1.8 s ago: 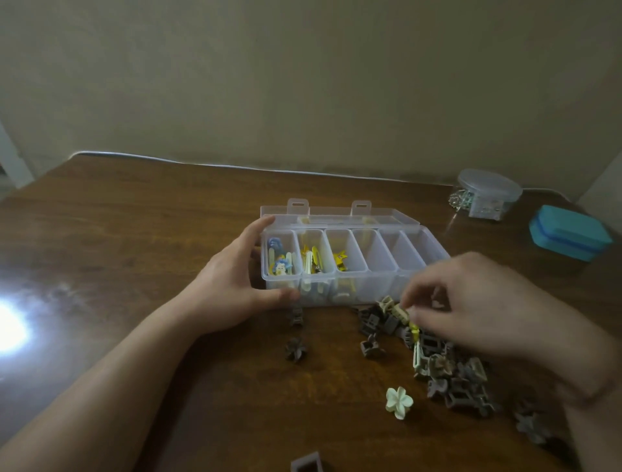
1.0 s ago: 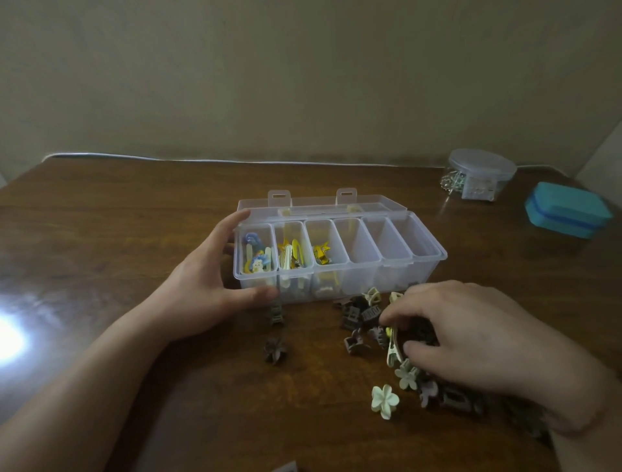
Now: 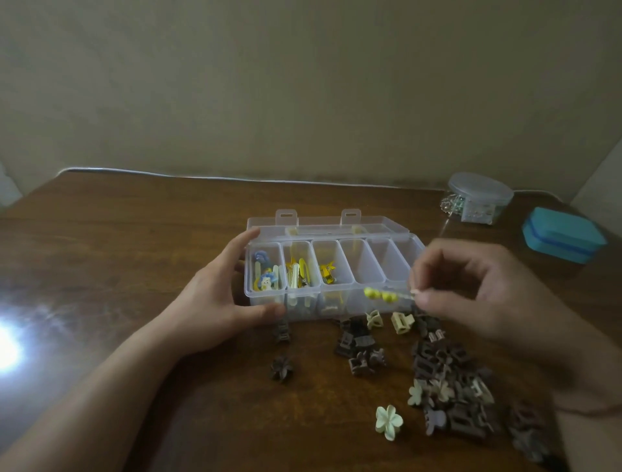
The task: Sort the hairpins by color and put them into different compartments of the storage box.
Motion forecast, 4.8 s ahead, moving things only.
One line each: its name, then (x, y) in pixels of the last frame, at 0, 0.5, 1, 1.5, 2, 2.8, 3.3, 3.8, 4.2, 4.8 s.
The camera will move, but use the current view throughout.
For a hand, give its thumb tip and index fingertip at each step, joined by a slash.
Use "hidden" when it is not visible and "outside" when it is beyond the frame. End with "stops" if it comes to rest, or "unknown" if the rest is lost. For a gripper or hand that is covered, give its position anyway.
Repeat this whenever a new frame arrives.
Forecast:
clear compartment storage box: (340, 271) (340, 271) (320, 267) stops
long yellow beaded hairpin: (391, 295) (311, 268) stops
small mauve claw clip: (377, 358) (377, 358) (374, 356) (359, 270) hidden hidden hidden hidden hidden hidden
dark brown square claw clip: (346, 344) (346, 344) (346, 344) (346, 344) (346, 344) (343, 272) hidden hidden hidden hidden
left hand: (282, 313)/(263, 222) (284, 311)/(264, 220) (259, 291)/(244, 217) (260, 275)/(246, 219) stops
right hand: (412, 301)/(417, 297) (346, 261)/(337, 267) (352, 369)/(349, 336) (354, 287)/(356, 275) (326, 329)/(328, 313) (327, 274)/(323, 267) (284, 357)/(285, 343) (338, 274)/(330, 262) (292, 385)/(266, 385) (342, 272)/(340, 262)

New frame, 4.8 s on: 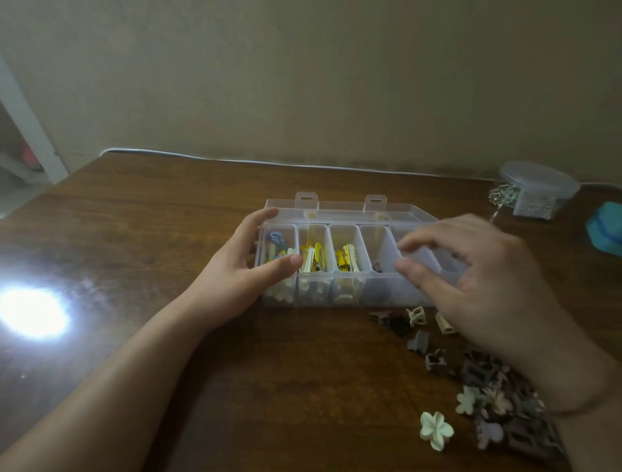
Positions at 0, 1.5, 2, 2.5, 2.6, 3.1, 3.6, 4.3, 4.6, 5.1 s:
small taupe open claw clip: (436, 361) (450, 318) (381, 267) hidden hidden hidden hidden hidden hidden hidden
mauve square claw clip: hidden hidden outside (350, 334) (352, 309) (387, 268) (387, 268) hidden hidden hidden
cream flower clip: (435, 429) (435, 429) (435, 429) (435, 429) (435, 429) (435, 429) (407, 311) (399, 245) stops
left hand: (297, 258)/(283, 201) (298, 258)/(284, 203) (297, 257)/(283, 203) (299, 257)/(284, 205) (299, 259)/(284, 205) (299, 258)/(284, 206) (298, 259)/(284, 204) (306, 279)/(285, 201) (316, 281)/(280, 197) (304, 286)/(280, 204)
right hand: (393, 264)/(388, 252) (421, 331)/(404, 314) (382, 272)/(378, 263) (328, 440)/(301, 445) (351, 329)/(335, 300) (391, 360)/(405, 327) (394, 329)/(391, 305) (401, 301)/(390, 282) (408, 271)/(408, 260) (404, 273)/(403, 264)

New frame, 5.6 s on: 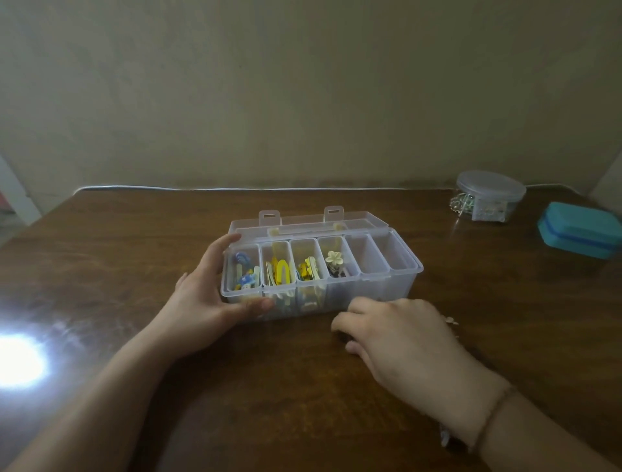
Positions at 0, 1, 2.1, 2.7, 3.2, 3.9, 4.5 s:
cream rectangular claw clip: (408, 330) (408, 330) (408, 330) (408, 330) (412, 328) (374, 280) (362, 300)
small dark taupe claw clip: (423, 318) (423, 318) (423, 318) (423, 318) (423, 318) (423, 318) (427, 298)
left hand: (272, 303)/(246, 228) (262, 317)/(247, 236) stops
right hand: (331, 329)/(314, 310) (378, 298)/(367, 289) (340, 333)/(330, 308) (360, 271)/(352, 268) (405, 331)/(386, 302) (387, 263)/(384, 248) (419, 311)/(416, 301)

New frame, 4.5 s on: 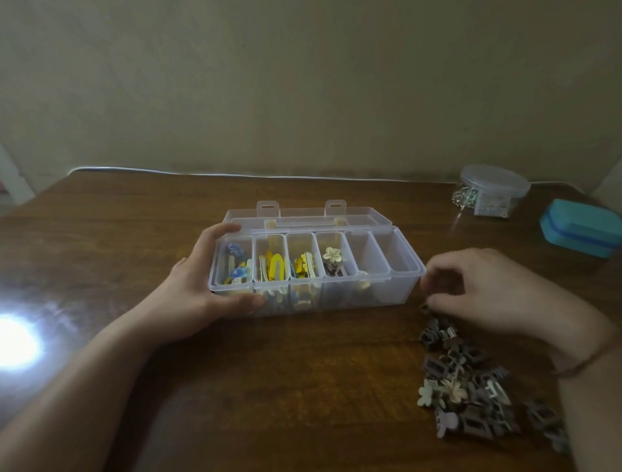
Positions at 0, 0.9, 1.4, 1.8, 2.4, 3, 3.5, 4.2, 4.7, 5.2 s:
small dark taupe claw clip: (428, 290) (367, 271) hidden hidden hidden hidden hidden hidden hidden hidden
small olive claw clip: (440, 319) (440, 319) (448, 269) (367, 267) (367, 267) (367, 267) (367, 267) hidden hidden hidden
dark gray claw clip: (430, 336) (430, 336) (430, 336) (430, 336) (425, 332) (424, 334) (380, 240) (355, 260) hidden hidden
pale green flower clip: (427, 392) (427, 392) (427, 392) (427, 392) (427, 392) (427, 392) (427, 392) (427, 392) (427, 392) (452, 342)
lilac rounded claw clip: (446, 422) (446, 422) (446, 422) (446, 422) (446, 422) (446, 422) (446, 422) (446, 422) (446, 422) (435, 414)
right hand: (419, 303)/(417, 293) (422, 297)/(427, 288) (437, 257)/(441, 247) (379, 254)/(375, 247) (414, 335)/(405, 324) (415, 349)/(392, 328) (370, 247)/(368, 230) (384, 331)/(367, 319) (417, 247)/(400, 230) (438, 440)/(393, 396)

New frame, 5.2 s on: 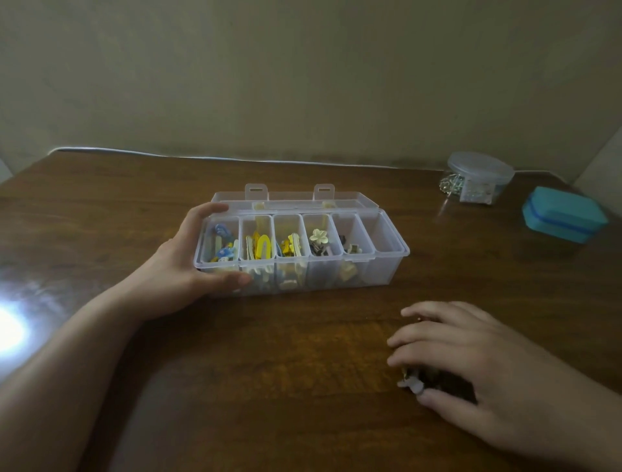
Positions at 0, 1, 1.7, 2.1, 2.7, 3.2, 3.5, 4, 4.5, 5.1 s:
pale green flower clip: (430, 318) (472, 241) hidden hidden hidden hidden hidden hidden hidden hidden
dark brown small claw clip: hidden hidden (571, 428) (571, 428) (598, 403) (380, 247) (381, 248) hidden hidden hidden
gray flower clip: (531, 402) (531, 402) (531, 402) (531, 402) (531, 402) (531, 402) (531, 402) (552, 314) (380, 246) hidden
brown square claw clip: (509, 379) (509, 379) (509, 379) (509, 379) (509, 379) (509, 379) (509, 379) (509, 379) (509, 379) (510, 322)
right hand: (413, 405)/(372, 367) (468, 195)/(451, 228) unknown

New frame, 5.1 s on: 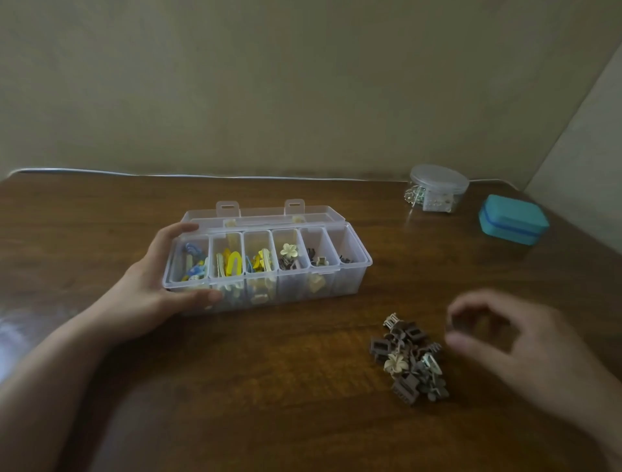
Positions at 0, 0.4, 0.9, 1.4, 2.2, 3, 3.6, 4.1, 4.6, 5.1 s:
brown square claw clip: (459, 322) (348, 248) (344, 257) hidden hidden hidden hidden hidden hidden hidden
small pinkish-brown claw clip: (433, 348) (433, 348) (414, 304) (395, 260) hidden hidden hidden hidden hidden hidden
dark brown rectangular claw clip: (413, 333) (413, 333) (413, 333) (413, 333) (410, 326) (347, 255) hidden hidden hidden hidden
small beige toothed claw clip: (392, 321) (392, 321) (392, 321) (392, 321) (392, 321) (392, 321) (385, 310) (339, 248) (339, 248) hidden
gray-brown square claw clip: (380, 348) (380, 348) (380, 348) (380, 348) (380, 348) (380, 348) (380, 348) (380, 348) (363, 336) (316, 259)
right hand: (444, 343)/(441, 315) (343, 246)/(337, 240) (444, 371)/(419, 348) (389, 275)/(389, 259) (408, 332)/(381, 316) (357, 243)/(347, 236) (368, 321)/(368, 316) (352, 233)/(345, 230) (352, 347)/(341, 330) (330, 239)/(331, 236)

